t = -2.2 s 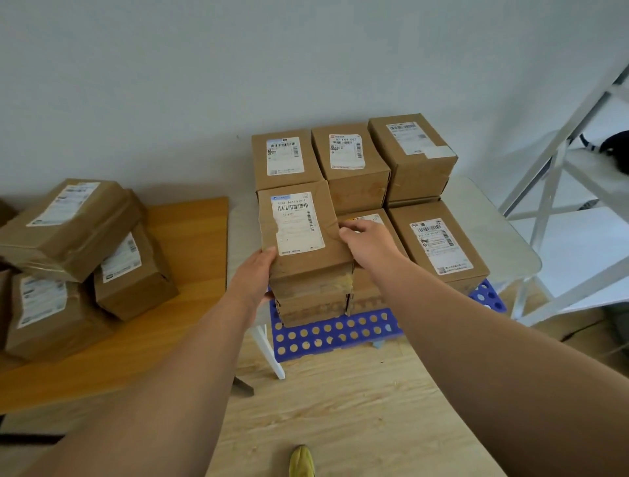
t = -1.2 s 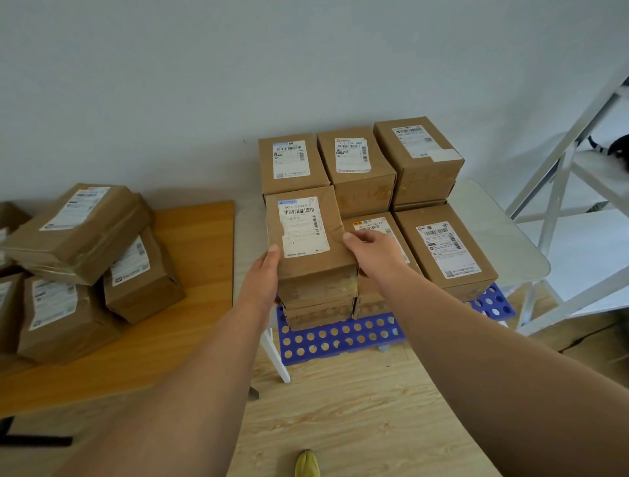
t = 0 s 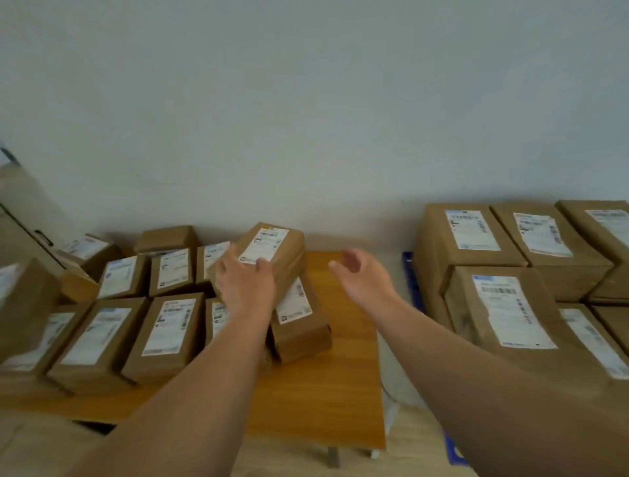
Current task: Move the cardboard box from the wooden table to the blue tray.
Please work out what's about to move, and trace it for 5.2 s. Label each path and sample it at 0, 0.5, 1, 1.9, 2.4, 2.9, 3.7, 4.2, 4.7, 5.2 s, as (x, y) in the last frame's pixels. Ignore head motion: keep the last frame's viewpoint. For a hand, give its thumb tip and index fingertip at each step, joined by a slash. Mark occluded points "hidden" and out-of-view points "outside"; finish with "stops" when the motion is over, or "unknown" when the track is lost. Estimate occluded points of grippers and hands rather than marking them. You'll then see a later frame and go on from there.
cardboard box with yellow-marked label: (265, 256) (264, 261) (312, 192) outside (624, 333) (614, 324) (621, 322) stops
cardboard box with yellow-stained label: (22, 305) (22, 305) (22, 305) (22, 305) (22, 305) (22, 305) (22, 305) (22, 305) (22, 305) outside
left hand: (257, 259)/(229, 242) (215, 260)/(214, 260) (261, 214)/(269, 211) outside (584, 348)/(565, 319) outside/(567, 319) outside/(570, 302) (416, 333)/(370, 295) (31, 360)/(10, 341) outside
right hand: (329, 257)/(342, 245) (248, 273)/(277, 282) (320, 216)/(343, 211) outside outside outside outside (455, 314)/(466, 279) (92, 335)/(117, 301) outside/(21, 289)

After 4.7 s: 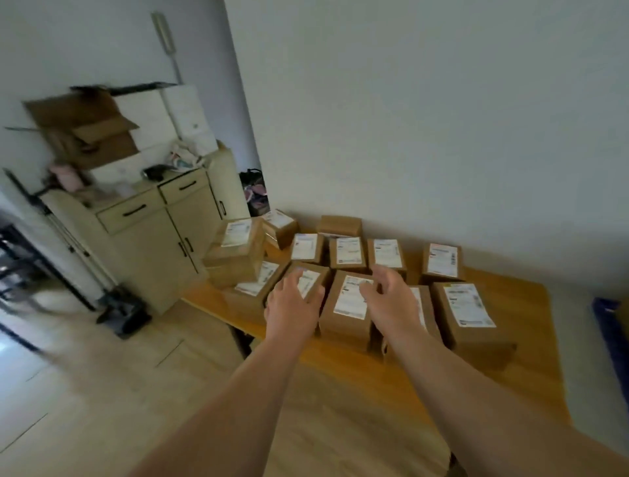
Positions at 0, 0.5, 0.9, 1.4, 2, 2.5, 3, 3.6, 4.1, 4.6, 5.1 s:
cardboard box with yellow-stained label: (236, 250) (235, 249) (248, 256) (281, 238) outside hidden outside outside outside outside outside
left hand: (318, 283)/(298, 267) (225, 250)/(202, 248) (206, 242)/(191, 244) (230, 226)/(232, 223) outside unknown
right hand: (362, 278)/(373, 259) (266, 239)/(282, 235) (233, 235)/(264, 251) (258, 231)/(279, 234) outside unknown

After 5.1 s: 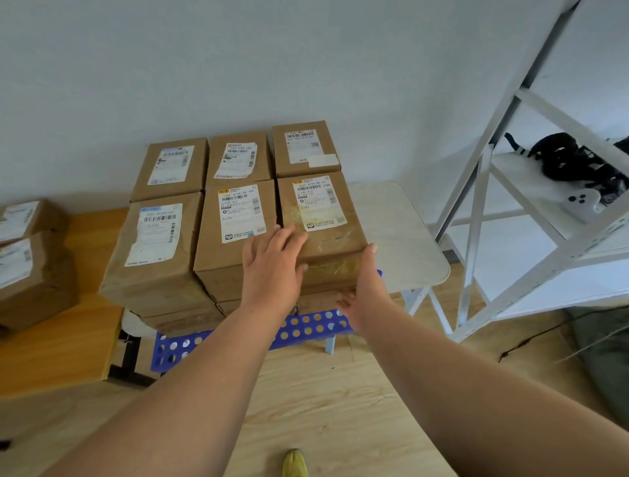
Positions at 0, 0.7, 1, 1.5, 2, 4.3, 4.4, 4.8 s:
small cardboard box with yellow-marked label: (30, 278) (30, 278) (30, 278) (30, 278) (30, 278) (27, 276) (30, 276) (50, 277)
left hand: (305, 260)/(304, 225) (298, 253)/(306, 231) (301, 258)/(310, 238) (307, 261)/(293, 226) (304, 259)/(292, 225) unknown
right hand: (369, 242)/(357, 275) (353, 232)/(355, 241) (361, 238)/(360, 243) (349, 219)/(343, 239) (339, 230)/(344, 241) outside/(13, 263) outside/(38, 267) (7, 275)/(46, 265)

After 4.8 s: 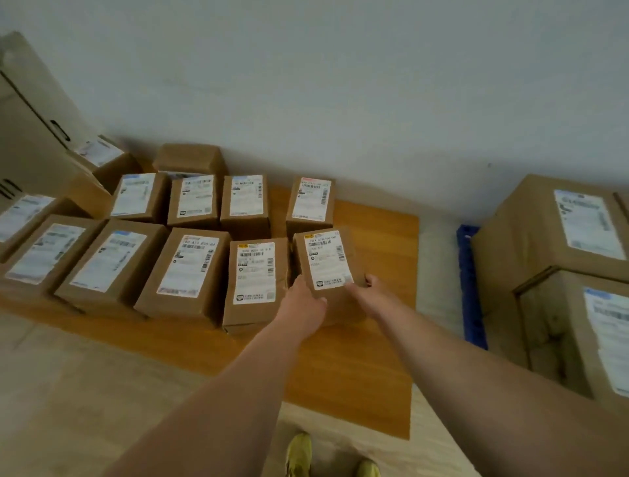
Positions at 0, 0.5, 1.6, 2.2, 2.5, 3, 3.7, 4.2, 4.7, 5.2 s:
small cardboard box with yellow-marked label: (329, 270) (439, 168) outside (627, 194) (602, 188) stops
dented cardboard box with yellow-marked label: (255, 280) (255, 280) (255, 280) (255, 280) (255, 280) (255, 280) (292, 227) outside outside outside
left hand: (324, 299)/(313, 278) (421, 206)/(409, 165) outside outside/(623, 194) (537, 219)/(510, 186) (241, 266)/(224, 246) (269, 255)/(254, 231) outside outside outside
right hand: (347, 281)/(363, 273) (472, 202)/(489, 178) outside outside outside (301, 244)/(302, 218) (304, 259)/(320, 239) outside outside outside

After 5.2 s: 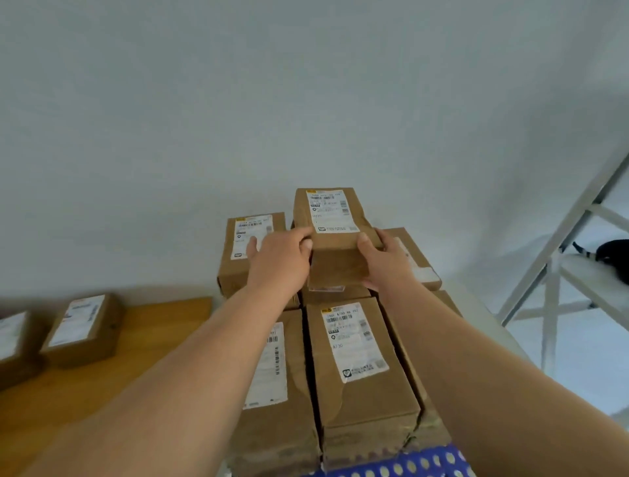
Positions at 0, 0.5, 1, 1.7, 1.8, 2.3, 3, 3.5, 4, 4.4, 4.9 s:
dented cardboard box with yellow-marked label: (334, 231) (328, 243) stops
cardboard box with red-marked label: outside outside outside outside outside outside outside outside outside outside (287, 177)
left hand: (303, 234)/(312, 224) (307, 251)/(311, 243) (305, 259)/(308, 245) (298, 258)/(301, 236) (290, 258)/(292, 236) (127, 321)/(125, 287) outside outside outside outside (206, 248)/(183, 196)
right hand: (360, 232)/(373, 226) (354, 245)/(367, 237) (348, 248)/(365, 241) (350, 234)/(374, 225) (336, 227)/(356, 211) (149, 281)/(157, 254) outside outside outside outside (256, 290)/(344, 202)

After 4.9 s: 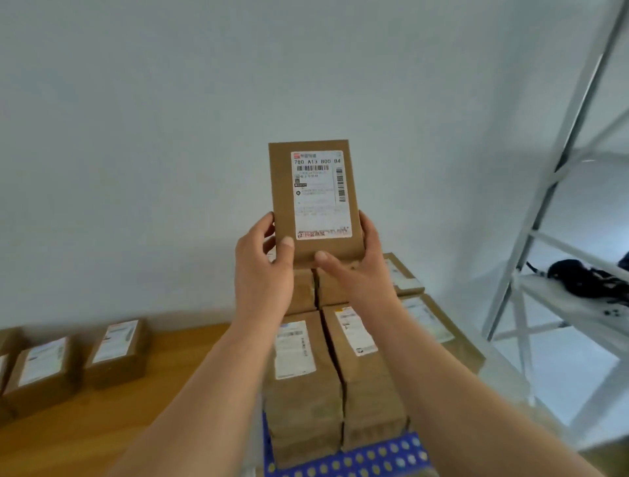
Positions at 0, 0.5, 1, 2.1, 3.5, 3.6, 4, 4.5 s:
cardboard box with red-marked label: (316, 203) (402, 229) (389, 253) stops
left hand: (285, 232)/(270, 207) (387, 240)/(381, 223) (374, 255)/(371, 245) (373, 261)/(360, 249) (379, 266)/(365, 246) stops
right hand: (313, 254)/(355, 210) (414, 244)/(429, 228) (397, 255)/(408, 249) stops

